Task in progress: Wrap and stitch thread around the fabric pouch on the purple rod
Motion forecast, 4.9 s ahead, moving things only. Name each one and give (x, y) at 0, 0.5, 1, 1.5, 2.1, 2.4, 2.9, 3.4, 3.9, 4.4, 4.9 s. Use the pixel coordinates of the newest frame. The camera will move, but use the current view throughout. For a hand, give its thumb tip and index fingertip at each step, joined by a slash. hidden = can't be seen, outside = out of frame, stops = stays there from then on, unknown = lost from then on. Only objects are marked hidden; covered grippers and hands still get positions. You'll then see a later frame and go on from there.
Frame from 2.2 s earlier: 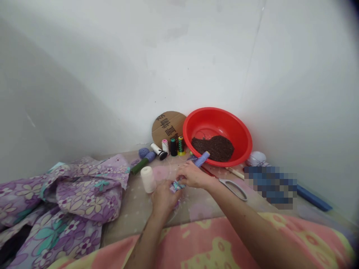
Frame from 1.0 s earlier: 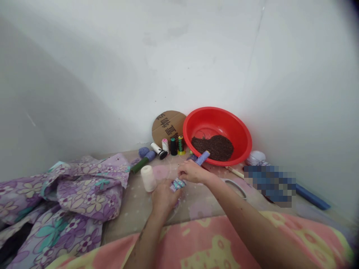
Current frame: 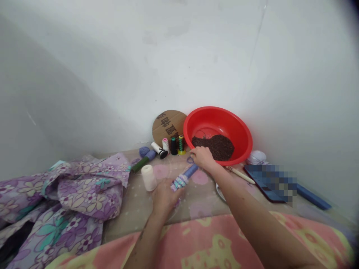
needle with white thread: (184, 160) (182, 160) (180, 160) (182, 161) (198, 168) (189, 180) (183, 185) (182, 186) stops
left hand: (181, 188)/(176, 183) (180, 188)/(176, 183) (181, 187)/(177, 183) (180, 187)/(175, 182) (179, 188)/(175, 180) (179, 187)/(174, 182) (174, 185)/(174, 181) stops
right hand: (192, 155)/(190, 156) (181, 175)/(180, 176) (181, 158)/(182, 161) (184, 159)/(185, 161) (201, 173)/(198, 171) (190, 182)/(188, 186) (186, 189)/(181, 188) (185, 190)/(179, 187) (185, 191)/(178, 188) (186, 190)/(178, 187) (186, 192)/(178, 190)

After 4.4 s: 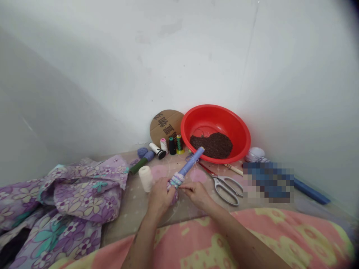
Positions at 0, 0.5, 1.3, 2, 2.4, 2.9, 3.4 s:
needle with white thread: (180, 188) (179, 188) (179, 187) (179, 188) (182, 183) (188, 177) (193, 170)
right hand: (184, 190)/(176, 187) (184, 192)/(176, 191) (182, 191)/(175, 189) (180, 190)/(177, 190) (180, 189)/(178, 191) (182, 191)/(176, 185) (193, 179)/(191, 178)

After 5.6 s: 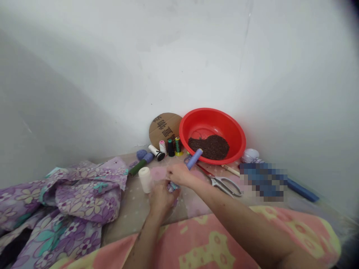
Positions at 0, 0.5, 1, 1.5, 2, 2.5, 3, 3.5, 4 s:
purple rod with floral fabric pouch: (187, 167) (182, 176) (178, 180) (181, 177) (182, 177) (177, 181) (182, 176) (182, 176) (179, 179)
needle with white thread: hidden (197, 140) (188, 153) (181, 163) (198, 164) (200, 162) (201, 160) (186, 171) hidden
right hand: (170, 175)/(170, 177) (205, 125)/(204, 129) (179, 177)/(178, 176) (183, 162)/(183, 164) (205, 154)/(204, 149) (179, 180)/(179, 181) (207, 153)/(206, 156) (187, 172)/(185, 172) (180, 177)/(181, 179)

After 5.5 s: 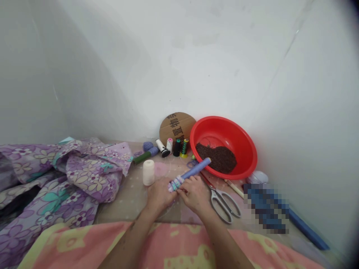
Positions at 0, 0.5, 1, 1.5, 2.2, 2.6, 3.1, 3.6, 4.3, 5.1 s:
needle with white thread: hidden hidden hidden (201, 173) (181, 184) (178, 185) (178, 185) (178, 185) (178, 185) hidden
right hand: (178, 190)/(181, 193) (191, 179)/(190, 183) (195, 180)/(193, 183) (209, 172)/(208, 169) (183, 186)/(178, 186) (180, 189)/(176, 186) (181, 190)/(175, 186) (182, 190)/(176, 186) (181, 188)/(177, 185) (179, 187)/(177, 188)

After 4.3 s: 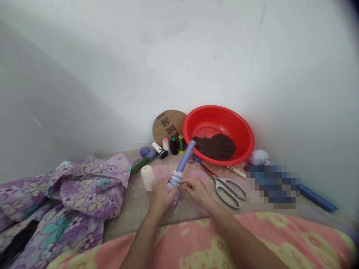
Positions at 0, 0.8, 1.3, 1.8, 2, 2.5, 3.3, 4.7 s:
right hand: (184, 186)/(179, 184) (182, 186)/(180, 187) (184, 187)/(181, 190) (184, 187)/(181, 187) (184, 187)/(181, 184) (188, 186)/(184, 183) (184, 188)/(185, 193) (178, 182)/(178, 184)

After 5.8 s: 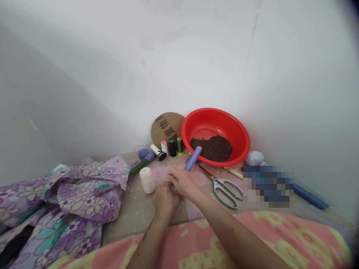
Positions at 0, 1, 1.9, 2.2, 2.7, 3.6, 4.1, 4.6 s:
purple rod with floral fabric pouch: (186, 170) (180, 176) stops
needle with white thread: hidden hidden hidden (194, 164) (196, 166) (184, 179) (190, 172) (188, 179)
right hand: (169, 176)/(169, 180) (182, 185)/(182, 181) (183, 177)/(188, 181) (204, 158)/(206, 163) (202, 163)/(202, 159) (183, 178)/(187, 183) (198, 170)/(202, 174) (195, 180)/(197, 182)

